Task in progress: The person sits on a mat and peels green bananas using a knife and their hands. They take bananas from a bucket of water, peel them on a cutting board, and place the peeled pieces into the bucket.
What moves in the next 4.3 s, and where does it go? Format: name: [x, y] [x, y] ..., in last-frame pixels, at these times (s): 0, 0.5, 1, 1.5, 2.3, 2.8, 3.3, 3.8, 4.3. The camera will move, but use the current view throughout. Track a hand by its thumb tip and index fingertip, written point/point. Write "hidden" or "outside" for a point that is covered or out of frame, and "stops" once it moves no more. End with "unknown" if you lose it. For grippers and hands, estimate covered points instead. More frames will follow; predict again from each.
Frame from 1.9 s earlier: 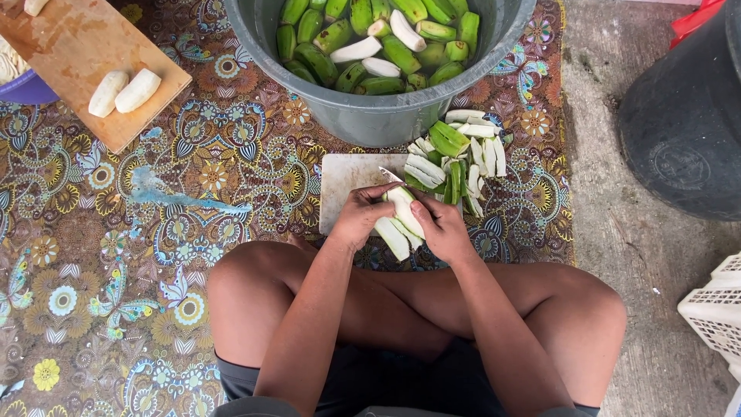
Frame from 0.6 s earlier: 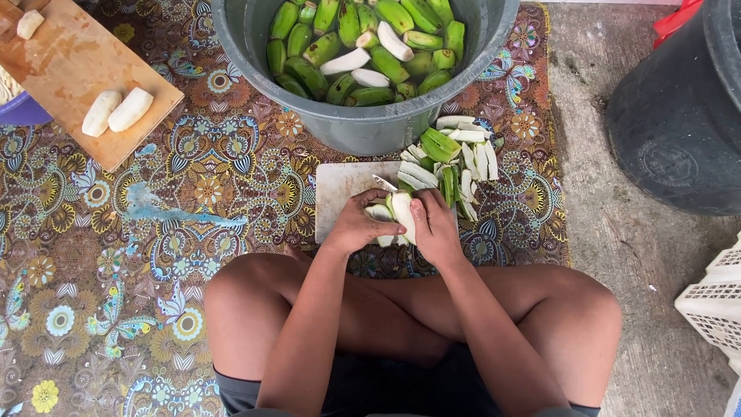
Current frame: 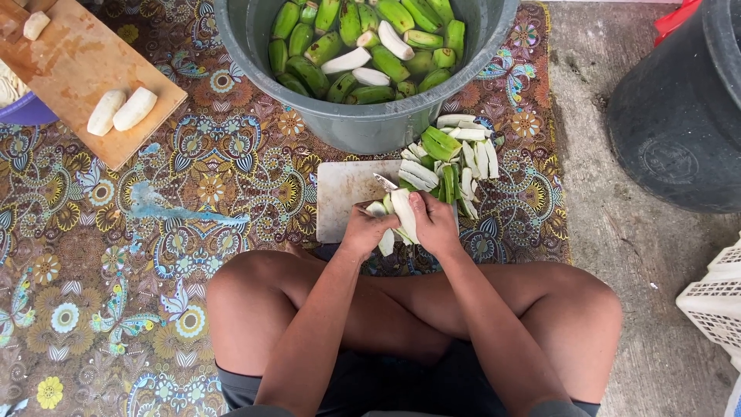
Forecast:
peeled white banana: [404, 213] [403, 206] [429, 195] [415, 199] [410, 210] [407, 206] [430, 190] [414, 198] [408, 201]
banana peel strips: [384, 224] [383, 216] [403, 190] [385, 189] [401, 236] [400, 236] [411, 183] [380, 189] [381, 184]
left hand: [397, 214]/[400, 213] [396, 214]/[392, 215] [419, 204]/[406, 204] [392, 205]/[379, 199] [402, 227]/[403, 197] [397, 216]/[400, 189] [415, 202]/[399, 207] [392, 201]/[375, 198] [391, 194]/[384, 193]
right hand: [415, 194]/[410, 207] [404, 195]/[403, 200] [433, 191]/[433, 188] [425, 194]/[413, 209] [407, 210]/[407, 197] [401, 213]/[403, 196] [433, 182]/[424, 186] [418, 195]/[412, 188] [408, 197]/[405, 194]

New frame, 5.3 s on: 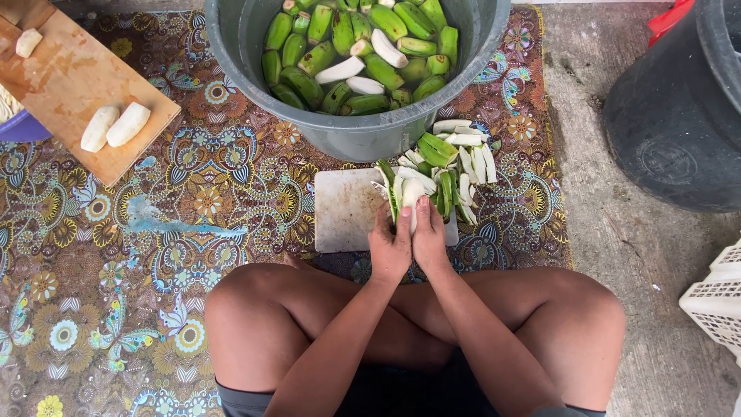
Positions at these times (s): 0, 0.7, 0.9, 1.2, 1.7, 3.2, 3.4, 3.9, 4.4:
peeled white banana: [412, 202] [415, 202] [411, 203] [402, 208] [403, 214] [403, 205] [408, 200] [413, 219] [420, 189]
banana peel strips: [390, 191] [396, 196] [391, 197] [377, 202] [375, 214] [388, 240] [395, 223] [408, 256] [393, 218]
left hand: [408, 210]/[396, 201] [417, 214]/[412, 206] [417, 234]/[410, 212] [410, 237]/[408, 230] [407, 234]/[384, 218] [392, 214]/[390, 194] [388, 200]/[369, 176] [392, 226]/[398, 215] [365, 193]/[361, 179]
right hand: [418, 197]/[406, 200] [427, 190]/[413, 198] [424, 192]/[410, 203] [415, 201]/[405, 212] [414, 200]/[412, 226] [400, 215]/[397, 210] [405, 213]/[403, 198] [414, 227]/[405, 219] [418, 198]/[421, 186]

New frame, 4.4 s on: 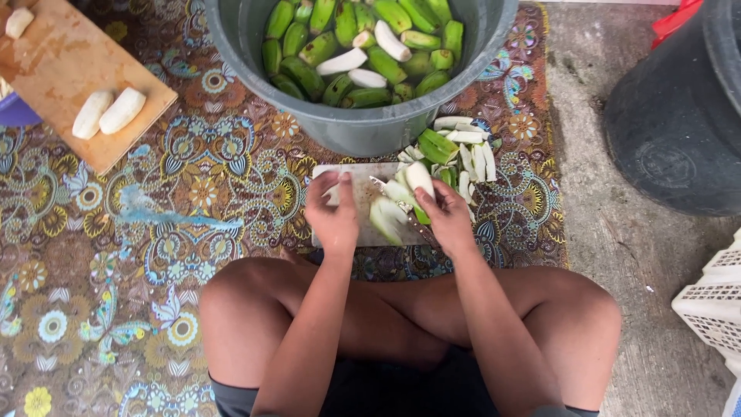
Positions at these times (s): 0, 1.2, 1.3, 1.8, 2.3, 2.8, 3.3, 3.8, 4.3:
peeled white banana: [421, 183] [425, 189] [424, 191] [417, 193] [417, 194] [486, 181] [456, 171] [449, 186] [443, 188]
banana peel strips: [394, 212] [400, 185] [398, 187] [389, 187] [383, 186] [427, 169] [410, 161] stops
left hand: [366, 185]/[363, 172] [404, 204]/[408, 203] [411, 208]/[412, 204] [393, 205]/[398, 203] [379, 194]/[392, 205] [445, 157]/[424, 176] [450, 183]/[449, 151] [444, 202]/[451, 192] [440, 198]/[447, 196]
right hand: [419, 192]/[423, 181] [421, 189]/[425, 182] [420, 192]/[426, 181] [412, 194]/[418, 180] [421, 191]/[419, 182] [486, 181]/[485, 179] [483, 162]/[451, 168] [471, 167]/[442, 199] [461, 171]/[441, 205]

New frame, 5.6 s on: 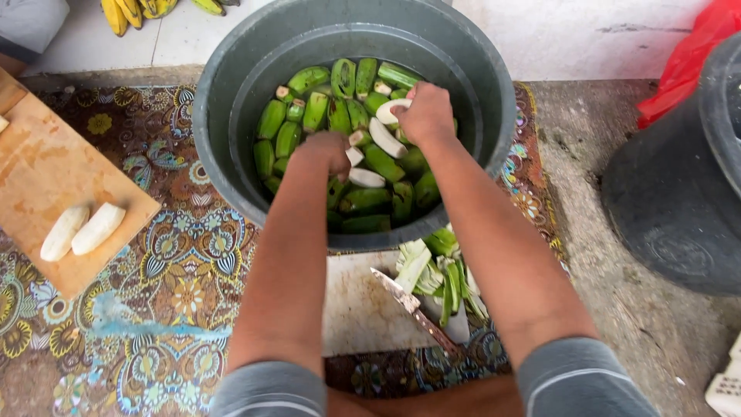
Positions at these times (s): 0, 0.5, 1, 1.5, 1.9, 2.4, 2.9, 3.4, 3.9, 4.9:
peeled white banana: [395, 110] [384, 144] [413, 162] [421, 143] stops
green unpeeled banana: hidden hidden hidden hidden hidden [376, 173] [387, 142] [355, 180] [332, 307] [393, 280]
left hand: [343, 175]/[348, 149] [361, 178]/[359, 175] [302, 119]/[278, 115] [321, 140]/[319, 151] [293, 126]/[269, 123] [312, 132]/[316, 144] [370, 117]/[369, 133] [353, 179]/[321, 145] [318, 285]/[337, 268] [415, 366]/[411, 333]
right hand: [396, 114]/[409, 106] [395, 158]/[404, 150] [387, 155]/[400, 158] [363, 185]/[371, 183] [370, 196]/[367, 189] [352, 163]/[370, 169] [403, 79]/[386, 105] [412, 185]/[398, 151] [462, 310]/[462, 280] [466, 390]/[484, 386]

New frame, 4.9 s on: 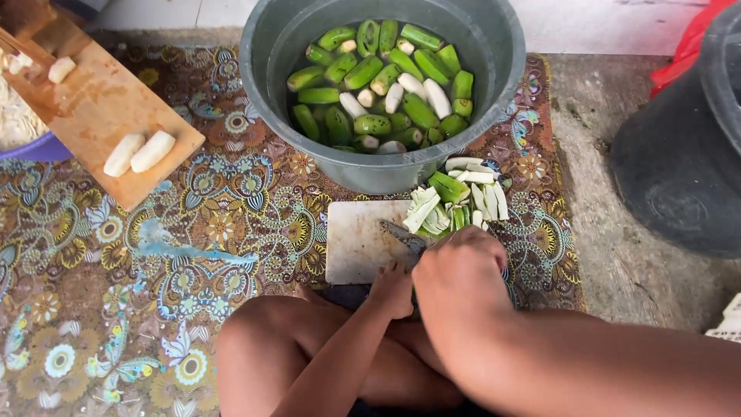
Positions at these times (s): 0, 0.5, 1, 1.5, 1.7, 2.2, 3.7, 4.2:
green unpeeled banana: [404, 215] [424, 213] [393, 204] [376, 207] [371, 216] [374, 222] [371, 228] [373, 228]
wooden-handled knife: [408, 239] [408, 239] [408, 239] [424, 249] [422, 246] [436, 243] [413, 257] [414, 260]
left hand: [418, 298]/[417, 272] [424, 235]/[406, 227] [396, 221]/[386, 204] [384, 202]/[375, 188] [376, 213]/[363, 194] [381, 226]/[369, 204] [365, 233]/[356, 216] [367, 234]/[361, 216]

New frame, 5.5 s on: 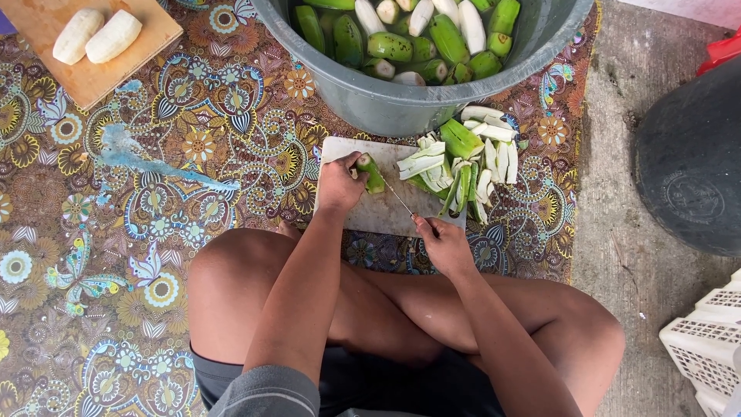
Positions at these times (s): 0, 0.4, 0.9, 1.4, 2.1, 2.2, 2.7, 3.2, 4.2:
wooden-handled knife: [412, 214] [414, 214] [415, 214] [419, 220] [416, 231] [416, 231] [416, 217] [414, 218] [426, 219]
right hand: [421, 221]/[416, 230] [422, 222]/[417, 230] [425, 220]/[418, 227] [427, 228]/[424, 239] [427, 238]/[426, 257] [427, 237]/[425, 257] [426, 225]/[420, 230] [422, 227]/[417, 235] [430, 233]/[427, 239]

